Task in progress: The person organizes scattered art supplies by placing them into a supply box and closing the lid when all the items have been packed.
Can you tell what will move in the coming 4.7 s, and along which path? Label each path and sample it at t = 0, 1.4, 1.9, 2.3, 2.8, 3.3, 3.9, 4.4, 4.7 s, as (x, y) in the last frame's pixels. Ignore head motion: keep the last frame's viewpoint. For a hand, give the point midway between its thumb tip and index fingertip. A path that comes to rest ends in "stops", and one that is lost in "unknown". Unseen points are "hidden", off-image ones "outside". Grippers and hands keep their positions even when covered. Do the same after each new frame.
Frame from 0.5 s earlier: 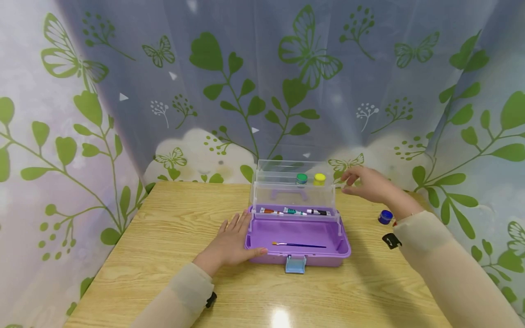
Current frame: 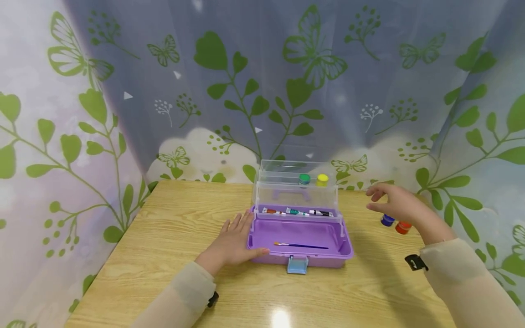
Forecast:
red paint pot: (404, 227) (404, 227) (404, 227) (403, 226) (403, 226) (402, 227) (403, 228) (405, 221) (403, 214)
right hand: (360, 198) (402, 218) (399, 217) (398, 220) (396, 221) (395, 222) (397, 223) (396, 216) (394, 210)

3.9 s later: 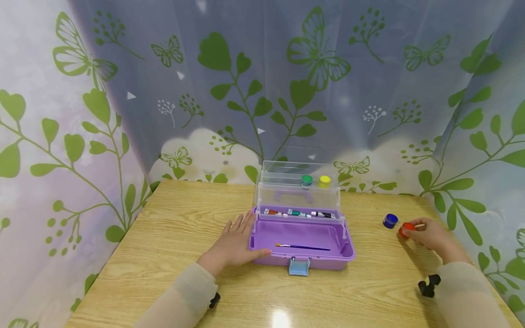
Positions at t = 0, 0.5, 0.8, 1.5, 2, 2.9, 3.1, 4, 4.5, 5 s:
red paint pot: (406, 231) (408, 223) (405, 216) (392, 200) (377, 188) (339, 169) (332, 167) (303, 167) (295, 171) (290, 176)
right hand: (399, 225) (399, 218) (397, 212) (384, 197) (369, 185) (334, 170) (327, 168) (299, 167) (292, 171) (288, 177)

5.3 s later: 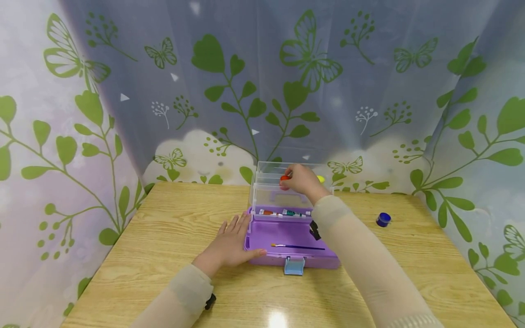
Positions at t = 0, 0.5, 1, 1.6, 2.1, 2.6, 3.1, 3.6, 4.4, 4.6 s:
right hand: (282, 179) (285, 176) (298, 176) (313, 181) (327, 184) (347, 189) (366, 198) (380, 205) (384, 213) (381, 213)

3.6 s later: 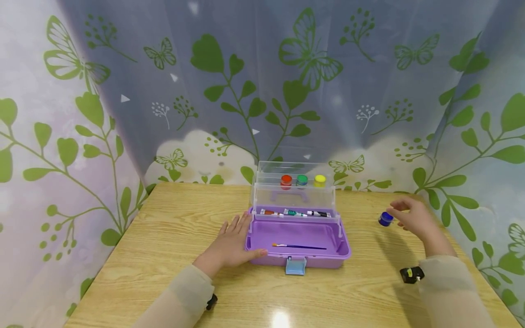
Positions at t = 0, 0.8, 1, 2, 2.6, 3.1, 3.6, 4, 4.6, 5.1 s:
blue paint pot: (386, 219) (386, 219) (386, 219) (384, 218) (386, 216) (385, 207) (379, 194) (371, 184) (355, 172) (336, 163)
right hand: (381, 204) (386, 212) (383, 213) (379, 214) (381, 212) (380, 202) (374, 190) (366, 181) (351, 170) (333, 161)

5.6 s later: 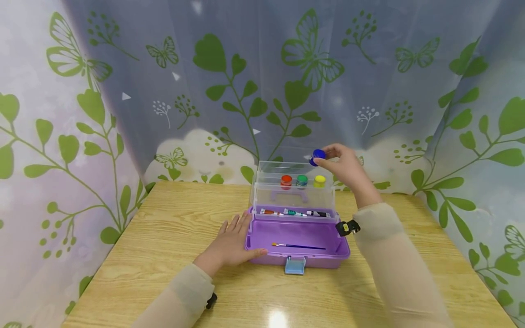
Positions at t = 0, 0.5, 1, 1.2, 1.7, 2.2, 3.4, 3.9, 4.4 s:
blue paint pot: (317, 158) (300, 155) (282, 161) (277, 166) (272, 174) (269, 177) stops
right hand: (315, 157) (299, 155) (281, 161) (276, 166) (271, 174) (268, 176) (275, 176) (288, 177) (303, 181)

